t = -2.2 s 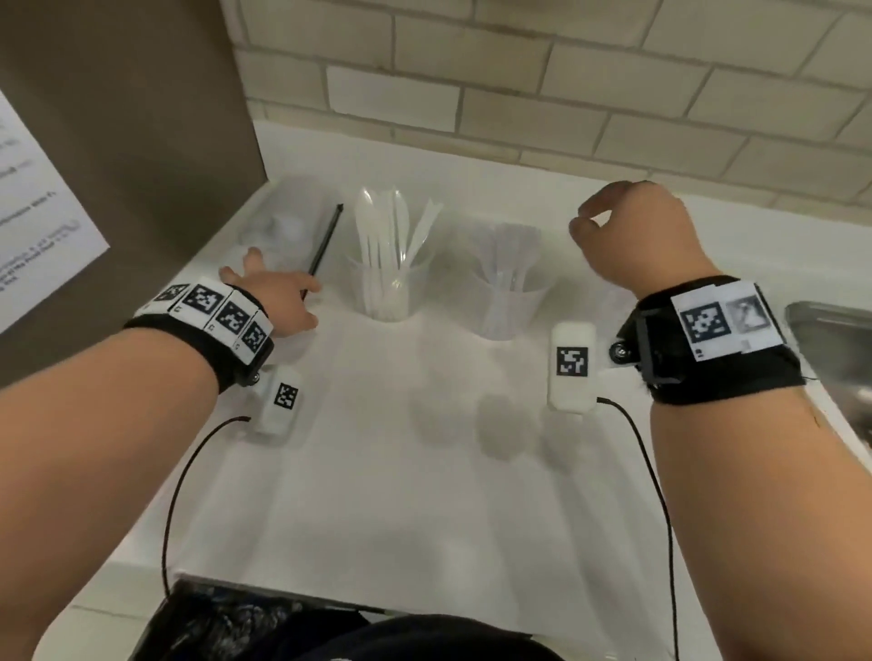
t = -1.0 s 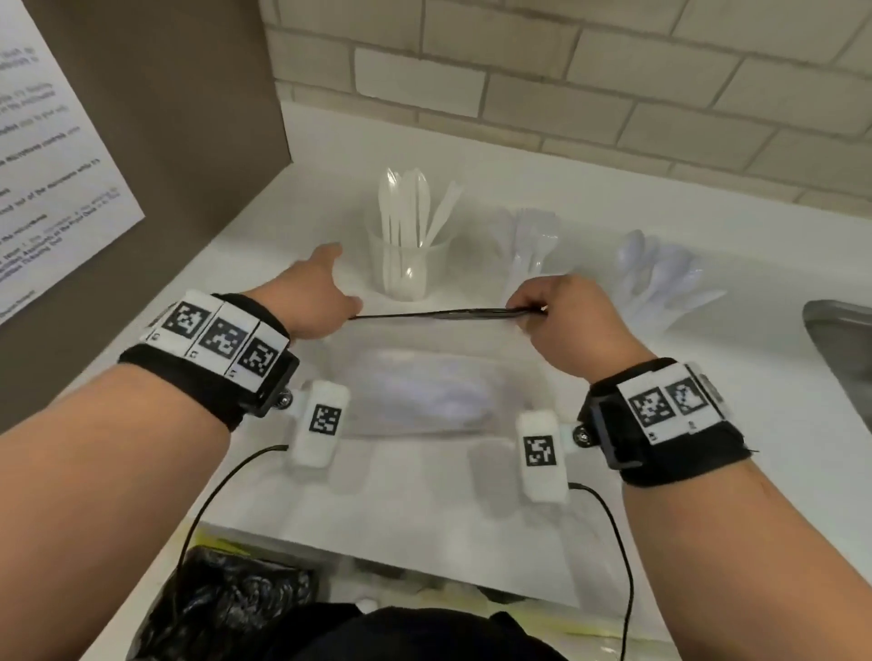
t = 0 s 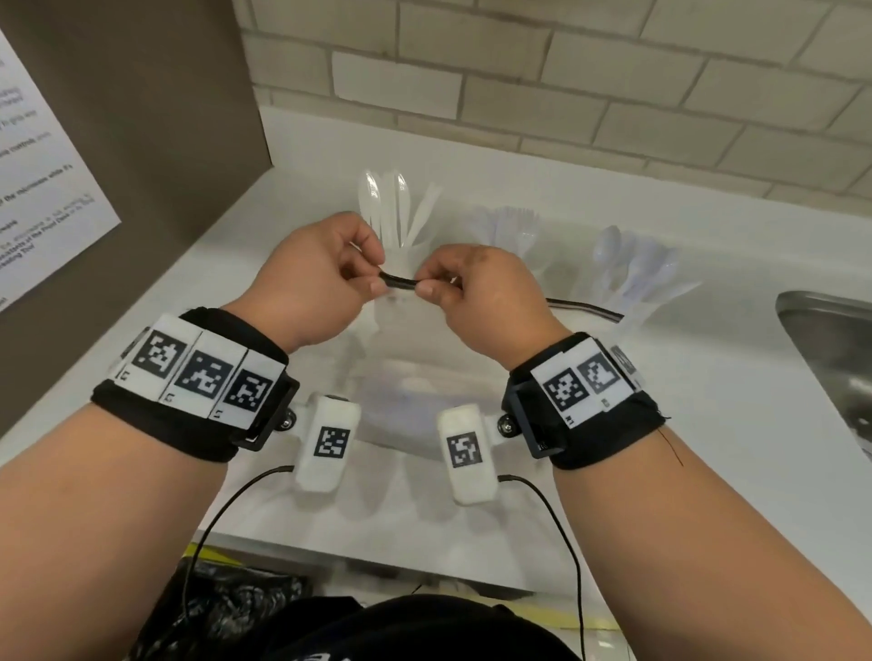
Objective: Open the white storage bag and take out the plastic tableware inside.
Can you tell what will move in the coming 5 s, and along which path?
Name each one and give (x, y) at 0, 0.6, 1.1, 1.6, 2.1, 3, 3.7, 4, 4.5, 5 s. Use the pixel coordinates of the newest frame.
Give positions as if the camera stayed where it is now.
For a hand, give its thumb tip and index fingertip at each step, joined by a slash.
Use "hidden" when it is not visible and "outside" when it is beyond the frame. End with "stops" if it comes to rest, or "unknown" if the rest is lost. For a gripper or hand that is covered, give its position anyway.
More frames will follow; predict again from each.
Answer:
translucent white zip bag: (436, 375) (437, 377) (426, 362) (390, 376) (367, 362) (377, 358) (382, 369) (375, 343) (366, 366) (363, 345)
left hand: (384, 280)/(379, 263) (418, 262)/(432, 265) (445, 277)/(424, 270) (408, 256)/(430, 263) (363, 260)/(366, 265) (343, 261)/(362, 264) (330, 303)/(363, 297) (298, 306)/(282, 252) (337, 358)/(327, 292) (362, 395)/(329, 297)
right hand: (419, 279)/(416, 286) (555, 273)/(534, 271) (448, 255)/(472, 310) (412, 209)/(397, 246) (356, 222)/(374, 252) (407, 285)/(404, 303) (431, 337)/(420, 316) (412, 293)/(394, 247) (363, 336)/(376, 275) (377, 363)/(392, 272)

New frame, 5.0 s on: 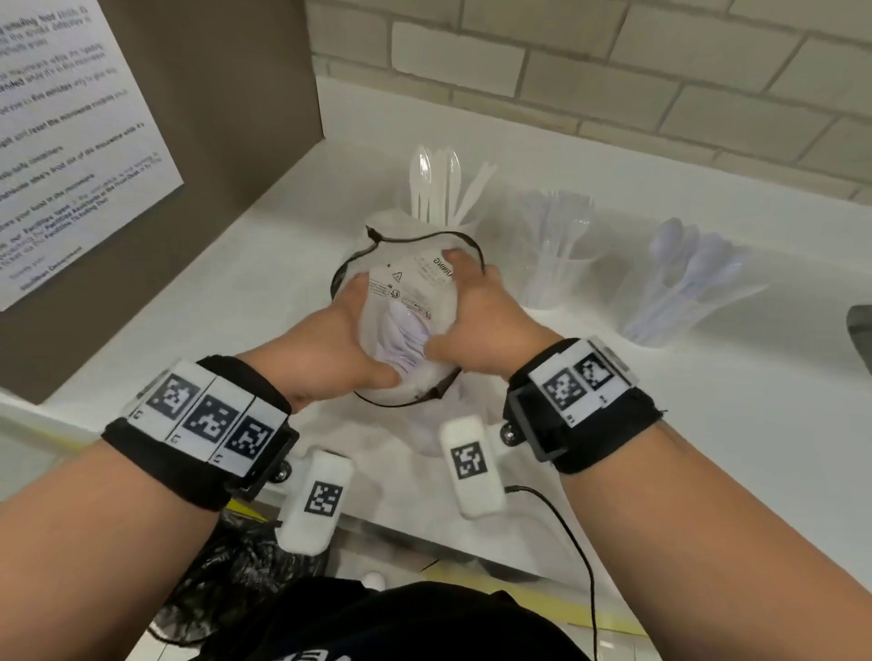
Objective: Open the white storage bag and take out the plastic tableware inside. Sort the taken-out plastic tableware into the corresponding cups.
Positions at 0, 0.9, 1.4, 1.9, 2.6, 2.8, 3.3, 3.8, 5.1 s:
translucent white zip bag: (406, 320) (403, 341) (401, 338) (398, 335) (399, 330) (399, 329) (393, 334) (393, 340) (271, 270)
bunch of white plastic forks: hidden hidden hidden (388, 339) (386, 331) (390, 327) (395, 314) (437, 286) (424, 228)
left hand: (402, 369)/(375, 270) (365, 382)/(373, 292) (368, 381)/(372, 286) (363, 374)/(367, 282) (341, 362)/(360, 276) (342, 354)/(364, 272) (316, 314)/(346, 264) (347, 326)/(382, 264) (473, 263)/(468, 255)
right hand: (419, 339)/(439, 249) (418, 360)/(412, 340) (390, 377)/(410, 349) (399, 368)/(414, 352) (386, 355)/(415, 339) (387, 354)/(413, 340) (400, 343)/(430, 336) (428, 342)/(418, 320) (399, 352)/(394, 330)

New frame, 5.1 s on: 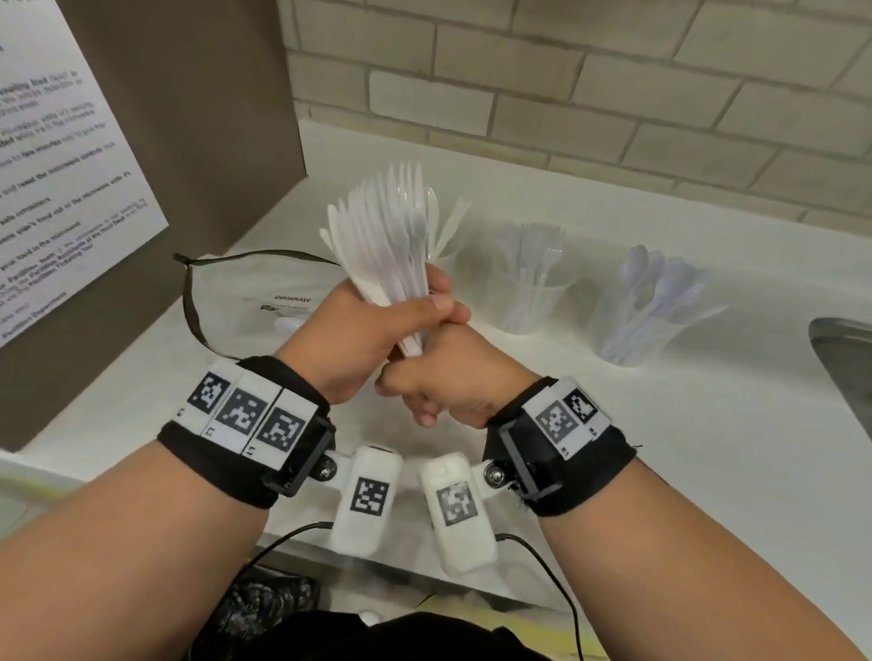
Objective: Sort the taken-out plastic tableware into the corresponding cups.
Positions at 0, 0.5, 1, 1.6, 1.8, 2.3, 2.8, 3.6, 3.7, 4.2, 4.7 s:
bunch of white plastic forks: (402, 266) (385, 279) (388, 285) (389, 294) (384, 298) (356, 298) (380, 286) (483, 294) (482, 302) (497, 312) (570, 229)
bunch of cream plastic knives: (361, 266) (365, 279) (407, 298) (421, 318) (445, 311) (453, 163) (418, 239) stops
left hand: (449, 298)/(444, 290) (413, 279)/(400, 282) (424, 322)/(399, 282) (411, 288)/(424, 278) (401, 290)/(413, 293) (368, 286)/(374, 290) (395, 283)/(400, 285) (470, 302)/(462, 310) (473, 329)/(466, 307) (479, 365)/(450, 301) (335, 357)/(326, 293)
right hand: (382, 384)/(378, 362) (402, 271)/(420, 269) (400, 276)/(408, 291) (431, 272)/(415, 270) (453, 266)/(436, 261) (448, 167)/(443, 157) (448, 161)/(453, 162) (493, 264)/(478, 250) (483, 269)/(472, 263) (486, 277)/(483, 262) (578, 189)/(590, 164)

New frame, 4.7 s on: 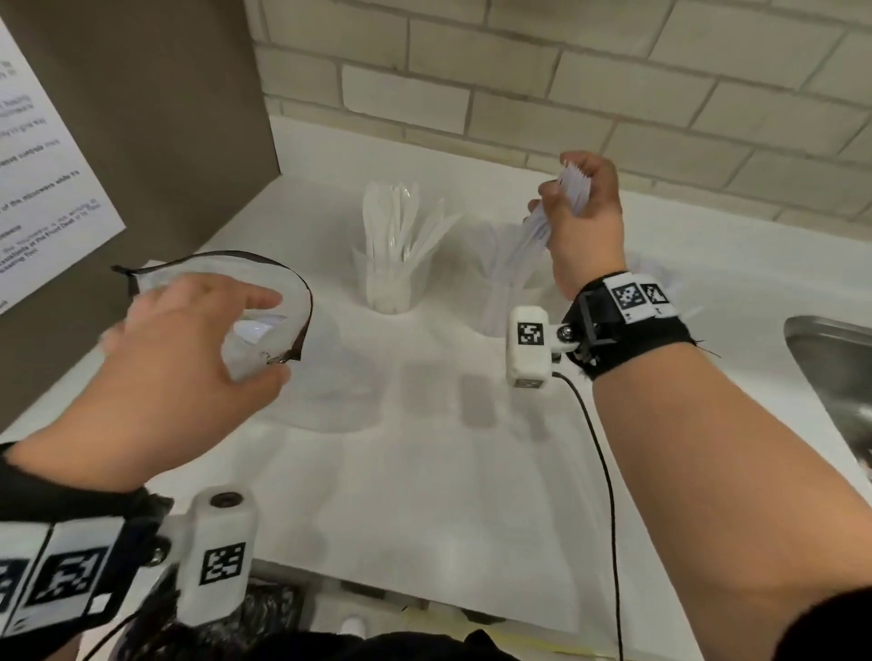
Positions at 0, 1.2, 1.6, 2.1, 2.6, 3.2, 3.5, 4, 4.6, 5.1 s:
translucent white zip bag: (259, 320) (252, 353) (242, 353) (245, 360) (249, 354) (251, 363) (238, 357) (242, 356) (247, 368) (210, 320)
bunch of white plastic forks: (542, 232) (506, 266) stops
bunch of cream plastic knives: hidden hidden hidden hidden hidden hidden hidden hidden (268, 339) (387, 208)
bunch of white plastic spoons: hidden (264, 347) (266, 353) (266, 362) (263, 362) (256, 367) (263, 345) (274, 338) (289, 312) (434, 193)
left hand: (295, 369)/(286, 300) (274, 465)/(289, 375) (273, 462)/(291, 380) (275, 454)/(295, 373) (274, 438)/(286, 374) (268, 450)/(277, 387) (243, 433)/(258, 373) (243, 386)/(254, 360) (162, 385)/(214, 332) (181, 344)/(225, 327)
right hand: (552, 190)/(563, 164) (291, 379)/(289, 342) (291, 366)/(297, 353) (285, 393)/(313, 362) (296, 376)/(309, 369) (299, 381)/(309, 378) (297, 371)/(300, 360) (287, 378)/(270, 353) (283, 355)/(277, 338) (383, 204)/(376, 188)

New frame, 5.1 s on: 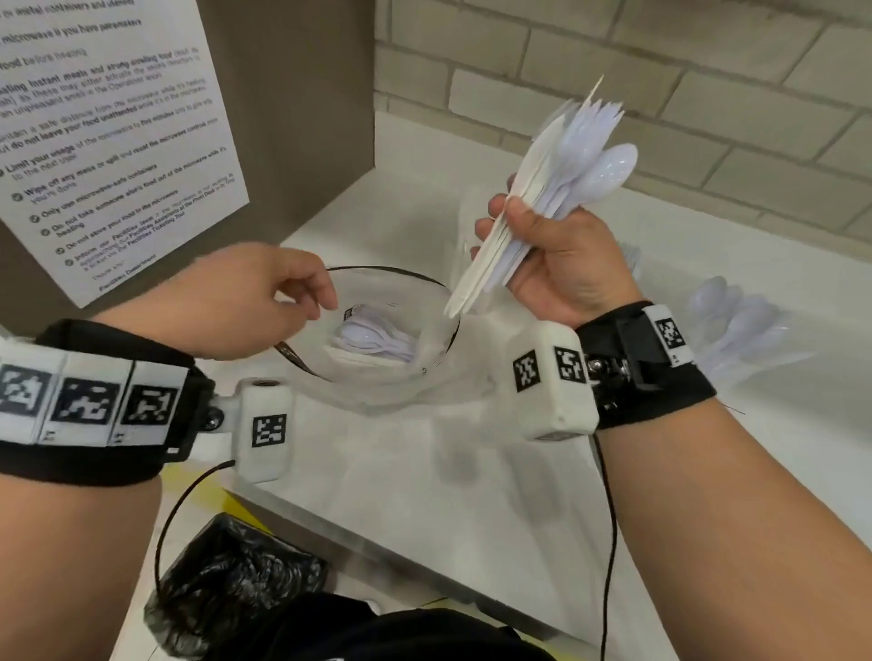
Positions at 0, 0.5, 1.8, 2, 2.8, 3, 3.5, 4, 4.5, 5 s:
bunch of cream plastic knives: (511, 211) (474, 357) (467, 284) (476, 271) (488, 318) (498, 324) (550, 289) (545, 141) (513, 208) (505, 238)
bunch of white plastic forks: (559, 184) (516, 327) (528, 272) (544, 266) (520, 294) (513, 301) (464, 289) (444, 263) (457, 262) (473, 262)
bunch of white plastic spoons: (561, 202) (505, 325) (500, 289) (504, 282) (472, 295) (468, 303) (432, 298) (416, 290) (429, 288) (441, 287)
left hand: (304, 314)/(344, 304) (499, 223)/(518, 223) (538, 315)/(541, 330) (552, 306)/(539, 323) (535, 335)/(530, 309) (521, 312)/(529, 303) (476, 294)/(472, 308) (458, 271)/(448, 294) (460, 279)/(456, 283) (474, 282)/(471, 290)
right hand: (505, 208)/(506, 191) (466, 346)/(447, 330) (450, 395)/(466, 383) (463, 399)/(512, 385) (481, 286)/(496, 308) (500, 280)/(490, 294) (562, 250)/(553, 247) (523, 162)/(526, 140) (519, 199)/(523, 167) (518, 177)/(518, 175)

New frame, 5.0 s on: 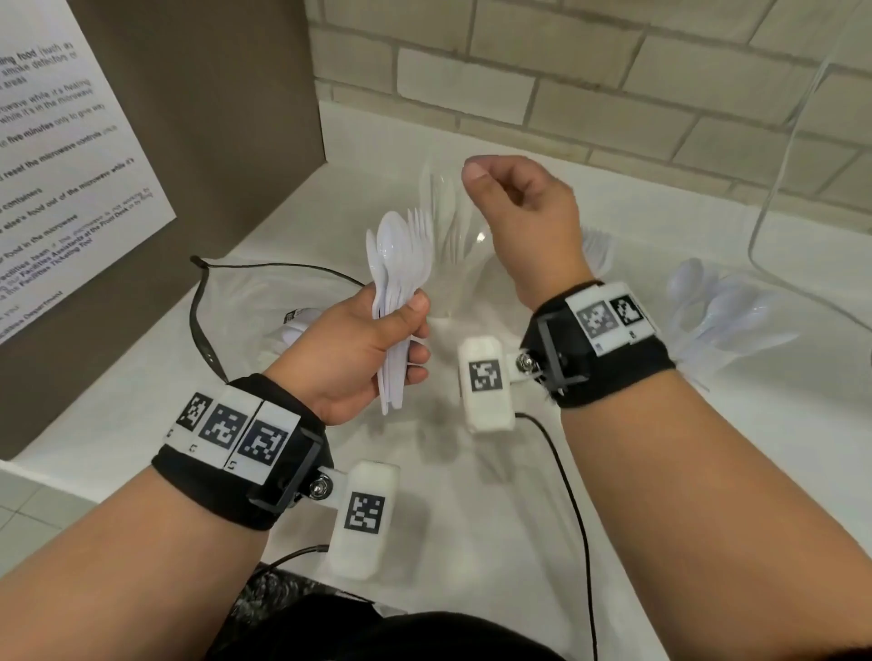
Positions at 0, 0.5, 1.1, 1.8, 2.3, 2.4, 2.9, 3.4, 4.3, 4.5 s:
bunch of white plastic forks: (411, 286) (500, 358) (582, 369) (701, 242) (735, 226) (704, 242) (624, 309) stops
bunch of white plastic spoons: (392, 303) (440, 326) (460, 326) (464, 331) (468, 335) (470, 335) (473, 336) (480, 337) (597, 325) (868, 236)
left hand: (428, 294)/(427, 302) (463, 309)/(481, 307) (476, 328)/(478, 338) (472, 320)/(490, 340) (476, 330)/(495, 344) (478, 329)/(496, 342) (486, 331)/(497, 340) (488, 323)/(506, 333) (550, 426)/(514, 360) (481, 418)/(477, 379)
right hand: (468, 171)/(468, 167) (468, 288)/(469, 257) (542, 297)/(555, 269) (639, 183)/(676, 159) (656, 189)/(706, 137) (619, 209)/(655, 163) (613, 216)/(597, 198) (522, 291)/(518, 268) (628, 300)/(639, 248) outside

